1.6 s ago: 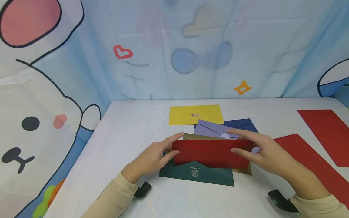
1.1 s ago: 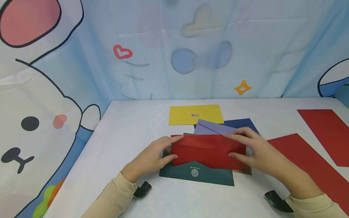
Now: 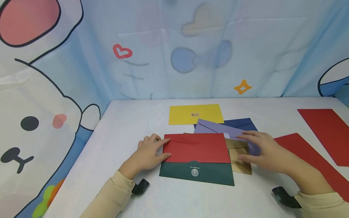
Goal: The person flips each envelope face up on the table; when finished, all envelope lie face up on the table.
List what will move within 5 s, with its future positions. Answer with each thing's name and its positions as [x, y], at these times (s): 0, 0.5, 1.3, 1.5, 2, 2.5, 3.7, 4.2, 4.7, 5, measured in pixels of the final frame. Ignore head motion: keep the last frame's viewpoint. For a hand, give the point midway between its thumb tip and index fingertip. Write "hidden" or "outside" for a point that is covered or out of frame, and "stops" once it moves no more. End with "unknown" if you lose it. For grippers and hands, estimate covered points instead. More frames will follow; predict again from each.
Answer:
red envelope: [196, 148] [191, 143] stops
red envelope: [313, 164] [313, 164] [307, 165] [307, 163] [285, 158] [247, 168] [233, 179] [234, 180] stops
left hand: [180, 146] [178, 142] [180, 144] [184, 147] [184, 148] [184, 151] [193, 153] [210, 176] stops
right hand: [244, 147] [287, 145] [293, 145] [294, 144] [268, 141] [233, 157] [239, 159] [255, 152] stops

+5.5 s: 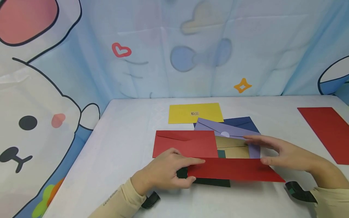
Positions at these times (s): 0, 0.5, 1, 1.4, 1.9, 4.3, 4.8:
red envelope: [233, 170] [225, 155] [220, 149] [217, 150] [220, 147] [218, 149] [218, 149]
left hand: [208, 168] [205, 152] [199, 146] [200, 147] [200, 149] unknown
right hand: [256, 146] [258, 140] [256, 139] [252, 143] [249, 146] unknown

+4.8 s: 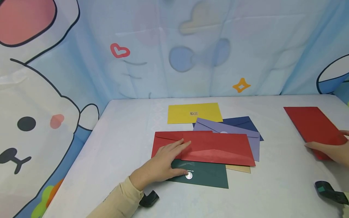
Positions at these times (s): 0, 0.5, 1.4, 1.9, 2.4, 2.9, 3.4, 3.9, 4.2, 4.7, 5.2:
red envelope: hidden [290, 122] [224, 155] [217, 158] [218, 159] [218, 158] [218, 158] [220, 160] [220, 157] [220, 152] [219, 146]
left hand: [198, 156] [197, 155] [195, 152] [195, 153] [199, 157] [199, 159] [199, 161] [200, 161] [200, 157] [198, 149] [196, 144]

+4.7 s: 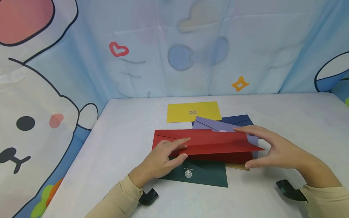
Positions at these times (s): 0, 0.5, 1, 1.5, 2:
red envelope: [219, 149] [218, 143] [215, 143] [213, 142] [216, 146]
left hand: [198, 147] [195, 143] [189, 138] [192, 140] [193, 139]
right hand: [246, 145] [248, 141] [247, 140] [247, 138] [247, 137]

